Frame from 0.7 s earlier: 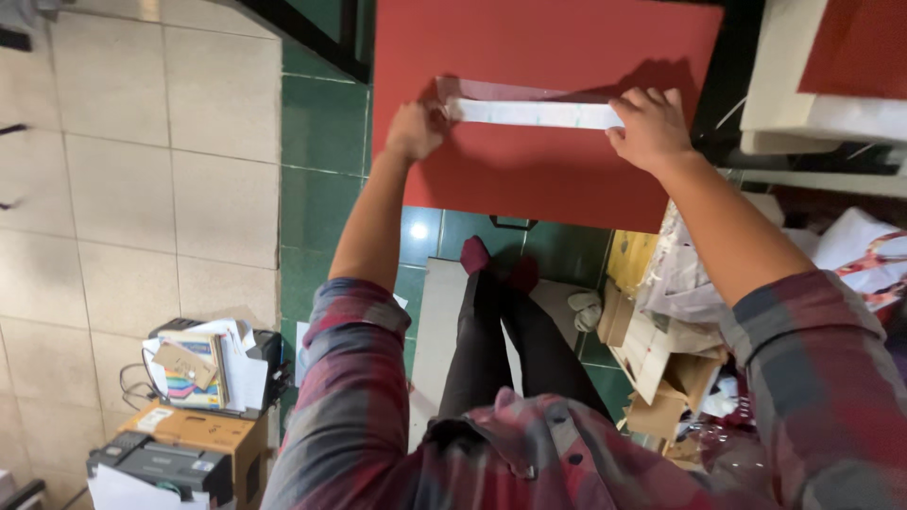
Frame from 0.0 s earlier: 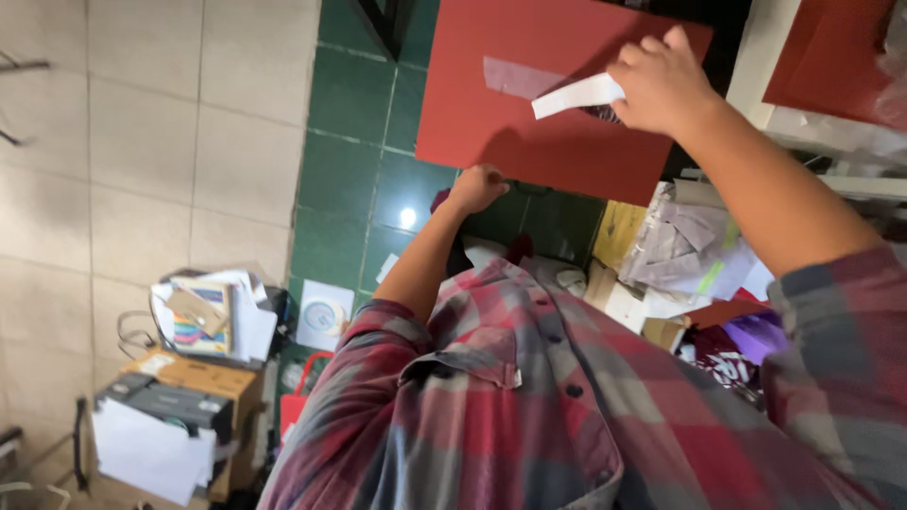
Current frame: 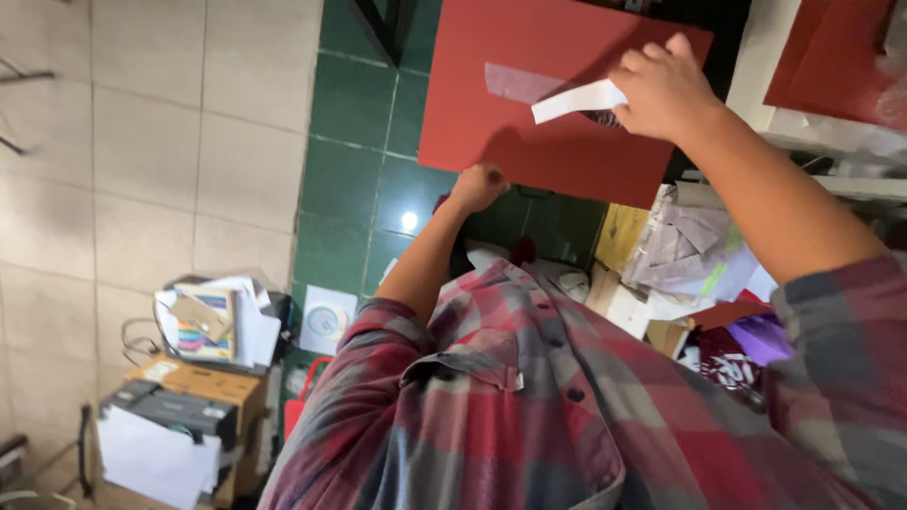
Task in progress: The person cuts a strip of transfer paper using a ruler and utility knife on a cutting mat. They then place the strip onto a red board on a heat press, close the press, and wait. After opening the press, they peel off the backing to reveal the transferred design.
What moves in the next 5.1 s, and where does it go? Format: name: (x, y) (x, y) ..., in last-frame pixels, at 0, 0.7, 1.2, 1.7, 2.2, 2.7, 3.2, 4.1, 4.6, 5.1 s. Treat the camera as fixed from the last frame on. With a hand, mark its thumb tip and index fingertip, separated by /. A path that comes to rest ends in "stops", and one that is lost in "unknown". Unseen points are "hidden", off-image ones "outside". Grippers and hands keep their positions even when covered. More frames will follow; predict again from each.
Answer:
white transfer paper strip: (581, 96) (602, 105) (584, 96) (449, 41) outside outside stops
dark red patterned ribbon with white back: (604, 118) (558, 76) (558, 76) (558, 76) (558, 76) (558, 76) (558, 76) (603, 75) (605, 74) (322, 26)
left hand: (514, 183)/(506, 173) (548, 98)/(548, 92) (511, 77)/(512, 81) (333, 20)/(333, 18) outside outside (487, 68)/(486, 61) (541, 79)/(540, 78) (531, 69)/(531, 35) (244, 20)/(246, 17)
right hand: (619, 109)/(622, 88) (653, 137)/(664, 110) (646, 130)/(659, 102) (542, 70)/(544, 32) (433, 28)/outside (508, 141)/(532, 130) (548, 187)/(563, 174) (551, 143)/(554, 135) (626, 86)/(601, 85) (470, 1)/outside

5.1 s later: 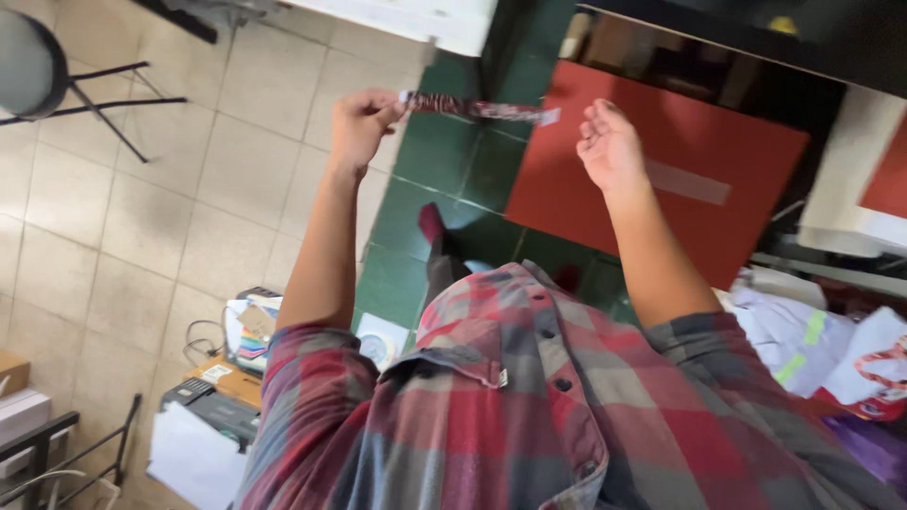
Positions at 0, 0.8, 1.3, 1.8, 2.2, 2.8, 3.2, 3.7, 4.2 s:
dark red patterned ribbon with white back: (475, 108) outside outside outside outside stops
left hand: (409, 96)/(410, 94) (355, 6)/outside outside (421, 6)/outside outside (439, 42)/(444, 29) (494, 171)/(492, 167) (581, 162)/(582, 137) (588, 163)/(597, 128)
right hand: (597, 95)/(599, 92) outside outside outside (451, 3)/outside (473, 99)/(494, 71) (546, 221)/(563, 213) (661, 259)/(673, 245) (644, 257)/(653, 245)

